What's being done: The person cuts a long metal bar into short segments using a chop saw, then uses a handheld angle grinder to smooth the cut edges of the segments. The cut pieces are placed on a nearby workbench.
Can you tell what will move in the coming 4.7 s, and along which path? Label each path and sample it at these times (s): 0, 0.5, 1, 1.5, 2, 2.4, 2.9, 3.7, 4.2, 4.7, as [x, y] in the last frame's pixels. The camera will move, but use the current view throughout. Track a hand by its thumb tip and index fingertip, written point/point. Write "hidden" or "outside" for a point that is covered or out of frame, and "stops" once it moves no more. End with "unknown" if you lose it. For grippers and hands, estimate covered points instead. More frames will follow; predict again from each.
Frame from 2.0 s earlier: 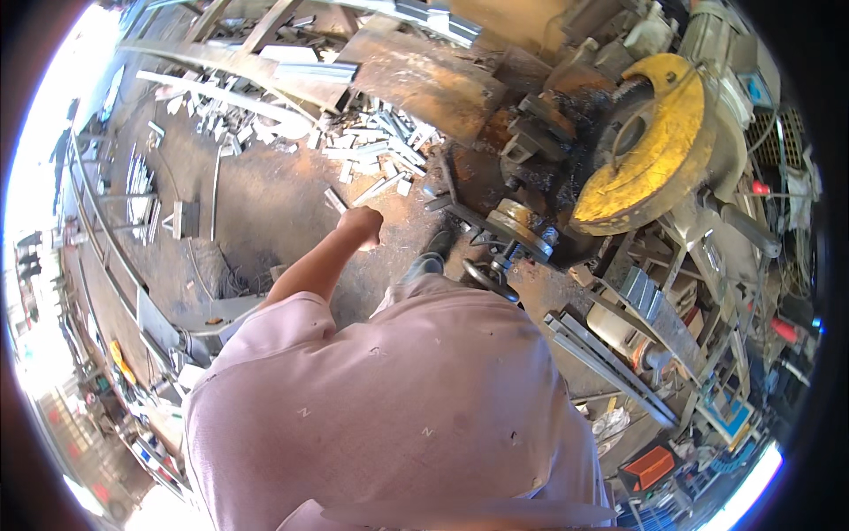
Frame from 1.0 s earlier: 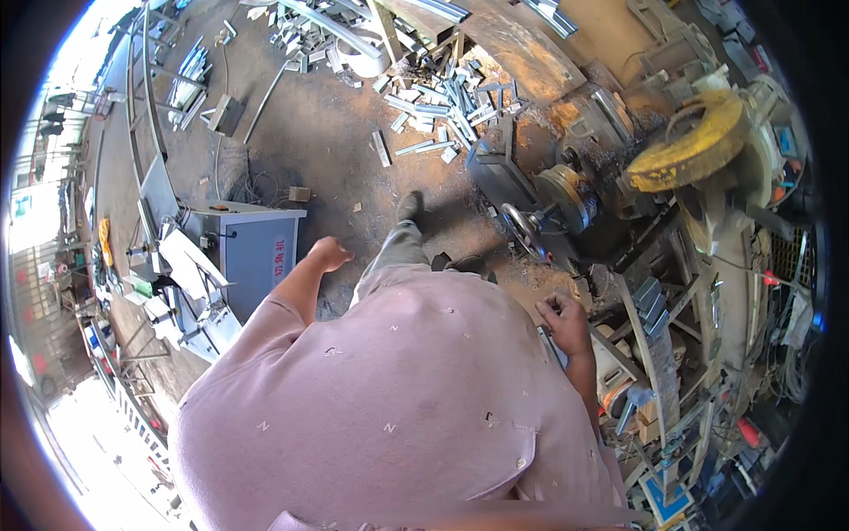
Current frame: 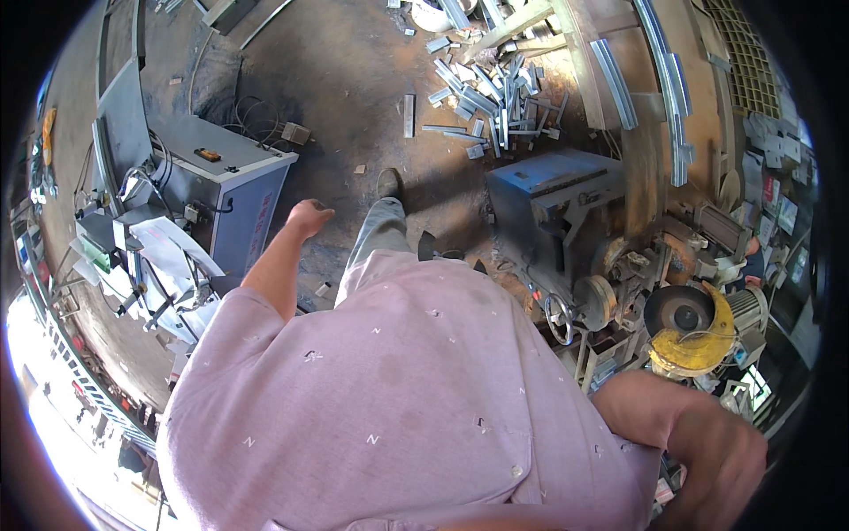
square steel tube: [677, 84] [677, 84] [677, 84] [673, 76] [693, 100] [683, 226] [621, 323] [551, 293] [668, 252] [649, 245]
left hand: [332, 214]/[321, 212] [325, 228]/[316, 229] [332, 256]/[324, 259] [312, 231]/[304, 233] [362, 224]/[347, 219] [514, 184]/[533, 155] [580, 290]/[613, 275] [527, 267]/[544, 254] [653, 225]/[668, 209] [633, 216]/[645, 206]
right hand: outside/[692, 526] [583, 110]/[600, 102] [610, 106]/[622, 98] [663, 92]/[681, 92] [675, 107]/[665, 91] [633, 232]/[644, 199] [588, 330]/[644, 307] [525, 376]/[540, 371] [473, 378]/[479, 374] [469, 377]/[475, 373]

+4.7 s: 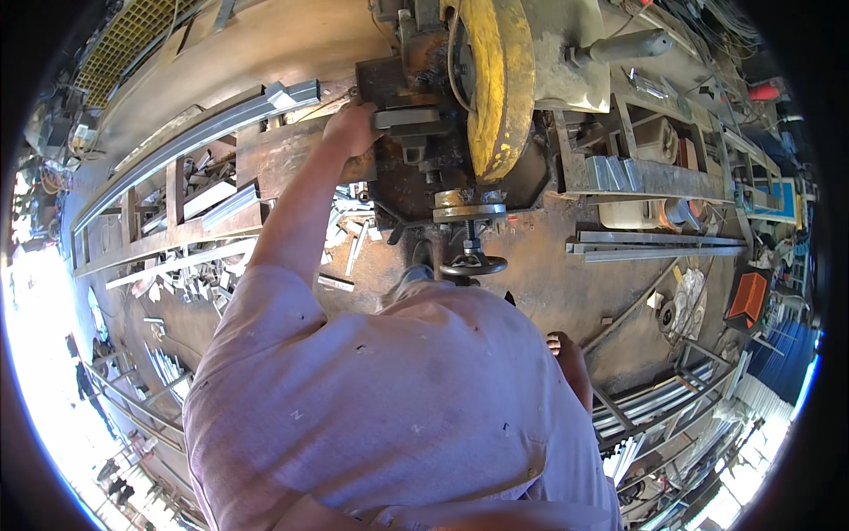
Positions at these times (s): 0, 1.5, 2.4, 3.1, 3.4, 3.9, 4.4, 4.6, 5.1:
short steel tube segment: [631, 175] [640, 175] [481, 121] [479, 118] stops
left hand: [378, 135]/[371, 113] [410, 124]/[390, 112] [414, 122]/[396, 112] [411, 125]/[395, 116] [411, 128]/[395, 119] [409, 130]/[394, 122] [400, 127]/[386, 121] [376, 161]/[360, 156] [448, 259]/[441, 251]
right hand: [540, 350]/[548, 336] [640, 183]/[636, 180] [491, 103]/[494, 96] [486, 132]/[480, 122] [482, 130]/[475, 118] [479, 134]/[472, 113] stops

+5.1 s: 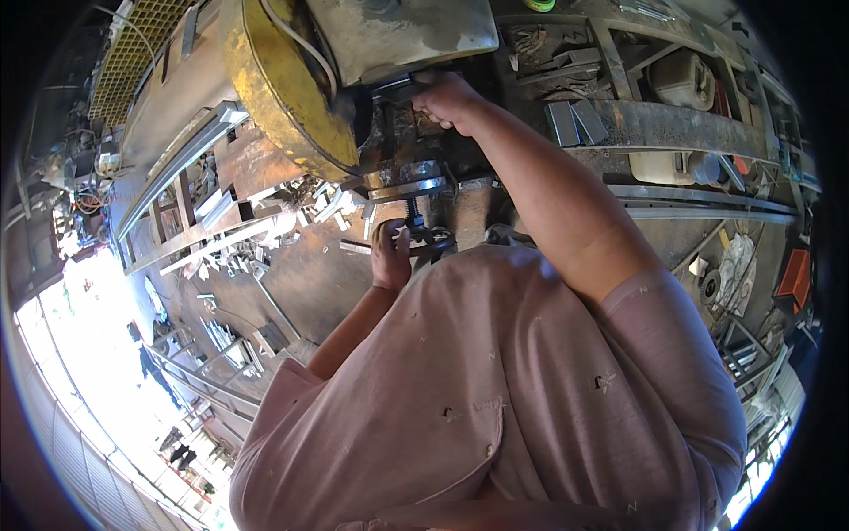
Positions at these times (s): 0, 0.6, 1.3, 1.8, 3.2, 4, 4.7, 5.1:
short steel tube segment: [397, 89] [393, 90] [392, 90] [400, 89] [400, 88] [519, 75] [617, 117] [617, 117]
left hand: [407, 233]/[402, 224] [434, 251]/[423, 233] [443, 250]/[432, 244] [456, 247]/[444, 241] [451, 243]/[445, 239] [448, 240]/[444, 237] [441, 243]/[423, 244] [440, 242]/[418, 243]
right hand: [413, 106]/[406, 85] [411, 104]/[406, 83] [410, 105]/[407, 81] [419, 104]/[418, 80] [419, 70]/[415, 76] [546, 85]/[551, 90] [644, 143]/[640, 142] [661, 126]/[686, 114]

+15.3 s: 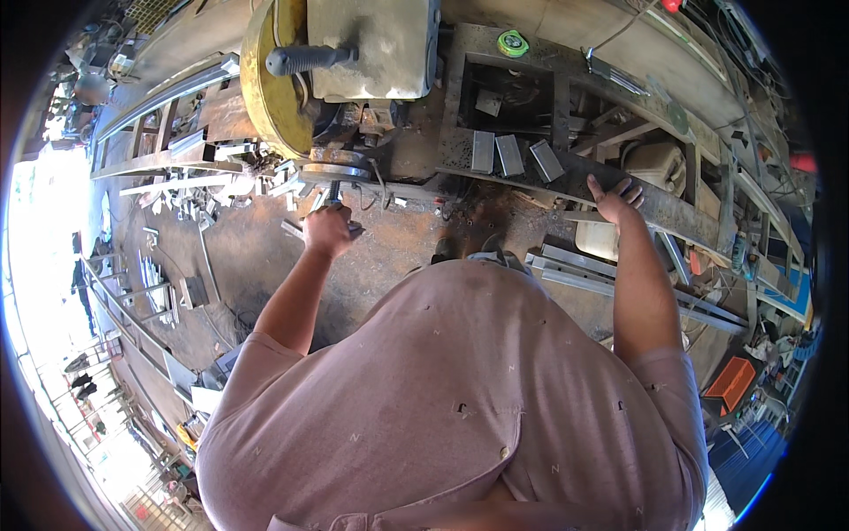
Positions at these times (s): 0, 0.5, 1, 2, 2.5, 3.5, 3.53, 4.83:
square steel tube: hidden hidden hidden [301, 75] [301, 75] hidden hidden [320, 86]
short steel tube segment: hidden hidden hidden [435, 119] [465, 96] [549, 162] [549, 162] [590, 181]
left hand: [357, 231]/[343, 224] [360, 232]/[341, 225] [364, 222]/[348, 220] [326, 274]/[319, 276] [327, 272]/[321, 273] [337, 268]/[328, 267] [337, 269]/[328, 269] [327, 87]/[321, 83]
right hand: [586, 176]/[629, 181] [582, 179]/[624, 180] [618, 171]/[621, 171] [386, 88]/[390, 85] [464, 89]/[462, 81] [558, 189]/[552, 174] [558, 189]/[551, 174] [535, 310]/[537, 309]

